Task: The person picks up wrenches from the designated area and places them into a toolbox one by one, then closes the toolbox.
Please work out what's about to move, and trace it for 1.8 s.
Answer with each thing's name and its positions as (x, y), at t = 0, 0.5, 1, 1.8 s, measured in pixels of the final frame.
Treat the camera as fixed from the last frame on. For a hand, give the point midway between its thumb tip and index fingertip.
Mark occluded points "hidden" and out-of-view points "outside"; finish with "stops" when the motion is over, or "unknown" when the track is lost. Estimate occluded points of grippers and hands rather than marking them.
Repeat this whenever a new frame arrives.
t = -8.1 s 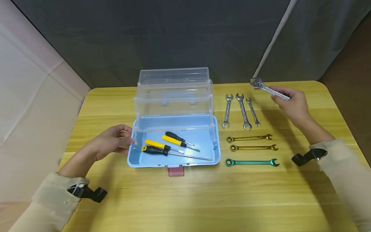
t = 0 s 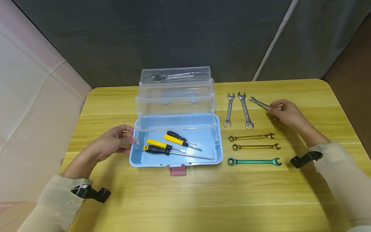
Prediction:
small silver open-end wrench: (263, 105) (266, 103) (267, 101) (255, 82)
right hand: (260, 107) (261, 104) (261, 102) (250, 82)

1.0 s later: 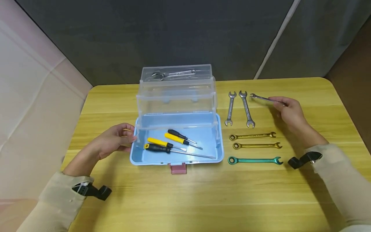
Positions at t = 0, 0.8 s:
small silver open-end wrench: (268, 99) (256, 80)
right hand: (263, 100) (252, 81)

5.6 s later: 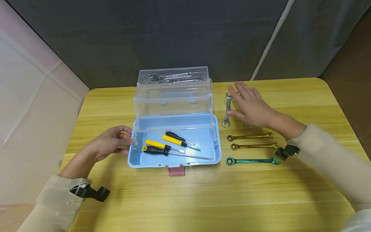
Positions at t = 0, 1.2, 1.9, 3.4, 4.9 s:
large silver open-end wrench: hidden (249, 108) (254, 105) (259, 95) (219, 76)
right hand: (220, 100) (247, 120) (250, 112) (253, 97) (216, 78)

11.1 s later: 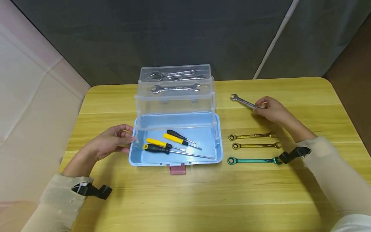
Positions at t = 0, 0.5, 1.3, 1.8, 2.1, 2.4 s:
medium silver open-end wrench: (247, 103) (251, 100) (253, 94) (250, 85) (238, 78) (226, 78)
right hand: (246, 107) (248, 101) (249, 97) (249, 88) (238, 81) (226, 81)

